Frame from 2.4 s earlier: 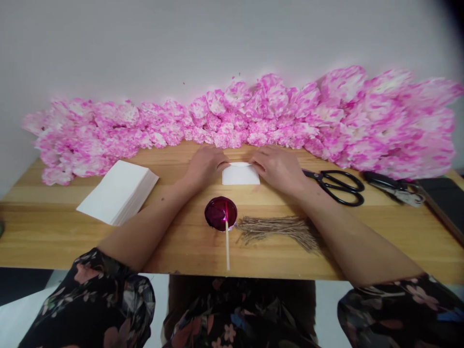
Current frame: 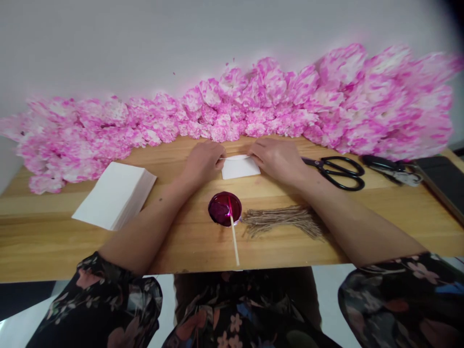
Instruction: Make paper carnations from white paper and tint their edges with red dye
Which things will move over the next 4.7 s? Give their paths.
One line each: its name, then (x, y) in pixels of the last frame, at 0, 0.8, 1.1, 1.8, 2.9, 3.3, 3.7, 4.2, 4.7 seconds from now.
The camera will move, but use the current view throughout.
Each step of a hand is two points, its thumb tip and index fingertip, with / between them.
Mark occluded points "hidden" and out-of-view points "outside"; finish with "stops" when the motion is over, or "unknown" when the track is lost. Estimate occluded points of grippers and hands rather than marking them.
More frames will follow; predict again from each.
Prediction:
left hand: (219, 159)/(221, 162) (223, 161)/(221, 165) (221, 159)/(223, 162) (222, 159)/(228, 161) (232, 162)/(233, 159) (229, 162)/(233, 163) (234, 164)/(235, 161) (232, 158)/(234, 162) (225, 162)/(229, 163)
right hand: (251, 154)/(250, 157) (252, 156)/(250, 159) (256, 154)/(249, 156) (256, 154)/(252, 157) (253, 158)/(245, 159) (245, 165)/(235, 154) (247, 161)/(237, 159) (247, 158)/(243, 159) (251, 158)/(242, 158)

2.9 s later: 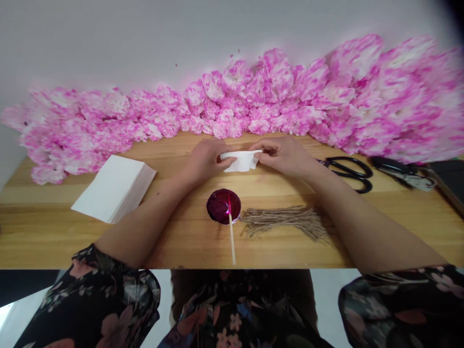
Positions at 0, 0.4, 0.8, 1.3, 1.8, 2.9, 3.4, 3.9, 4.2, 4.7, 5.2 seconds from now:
white tissue paper: (240, 159) (242, 161) (239, 159) (245, 161) (240, 162) (241, 162) (241, 164) (241, 163) (241, 159) (243, 147) (243, 152)
left hand: (233, 159)/(234, 156) (231, 159)/(235, 160) (236, 160)/(237, 158) (234, 155)/(236, 158) (226, 158)/(231, 159) (227, 156)/(225, 160) (229, 159)/(224, 165) (228, 160)/(226, 164) (225, 158)/(226, 161) (225, 147)/(228, 145) (230, 152)/(228, 154)
right hand: (255, 155)/(247, 156) (247, 162)/(237, 151) (249, 158)/(239, 156) (249, 155)/(245, 156) (253, 156)/(244, 156) (257, 156)/(255, 158) (260, 158)/(259, 165) unknown

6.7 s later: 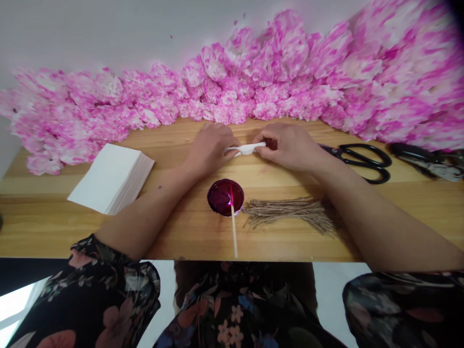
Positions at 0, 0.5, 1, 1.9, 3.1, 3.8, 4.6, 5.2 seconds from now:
right hand: (258, 149)/(252, 147) (251, 150)/(248, 149) (251, 150)/(248, 149) (247, 154)/(244, 149) (249, 152)/(246, 150) (247, 148)/(243, 142) (276, 172)/(275, 176) (290, 203)/(287, 207)

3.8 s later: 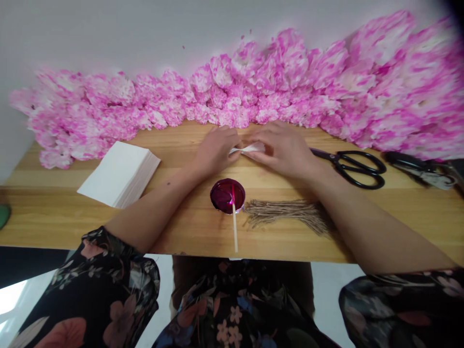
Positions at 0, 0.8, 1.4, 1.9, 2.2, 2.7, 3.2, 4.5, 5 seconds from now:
piece of brown twine: hidden hidden hidden hidden hidden hidden hidden (281, 186) (288, 169)
right hand: (249, 151)/(245, 145) (276, 174)/(276, 178) (289, 204)/(286, 208) (284, 209)/(282, 209) (283, 208)/(283, 210) (287, 203)/(288, 202) (289, 202)/(287, 202) (280, 182)/(281, 181) (284, 171)/(288, 177)

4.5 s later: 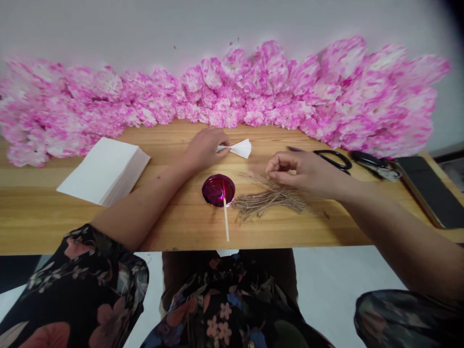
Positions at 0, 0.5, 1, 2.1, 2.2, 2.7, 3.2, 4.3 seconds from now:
white tissue paper: (235, 148) (235, 148) (235, 147) (237, 123) (237, 122) (243, 132) (237, 136) (237, 138)
piece of brown twine: (267, 180) (273, 164) (346, 116) (229, 132) (230, 131) (233, 133) (232, 136) (234, 137)
left hand: (227, 148)/(228, 148) (227, 148)/(228, 148) (227, 148)/(227, 148) (227, 134)/(226, 138) (228, 134)/(227, 138) (232, 135)/(233, 140) (233, 130)/(228, 142) (238, 138)/(232, 146)
right hand: (267, 176)/(267, 176) (269, 165)/(273, 171) (323, 124)/(326, 128) (228, 128)/(233, 139) (228, 128)/(234, 138) (231, 130)/(236, 137) (231, 134)/(234, 140) (229, 134)/(235, 137)

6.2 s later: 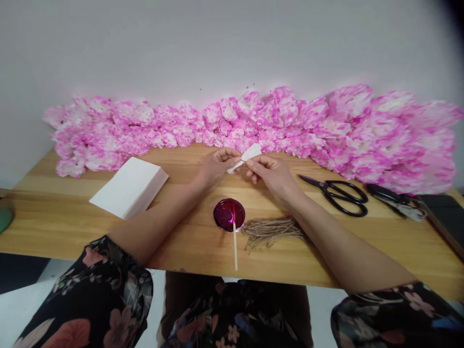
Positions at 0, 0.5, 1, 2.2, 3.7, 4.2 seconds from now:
white tissue paper: (245, 158) (243, 159) (245, 164) (243, 165) (242, 179) (242, 176)
piece of brown twine: (242, 160) (242, 162) (246, 163) (246, 160) (243, 170) (243, 169)
left hand: (244, 158)/(239, 157) (247, 159)/(240, 158) (247, 163)/(246, 163) (249, 163)/(244, 163) (241, 174)/(240, 178) (239, 173)/(239, 177)
right hand: (244, 161)/(246, 169) (241, 164)/(243, 172) (247, 163)/(253, 174) (247, 161)/(248, 164) (244, 170)/(245, 170) (246, 171)/(242, 173)

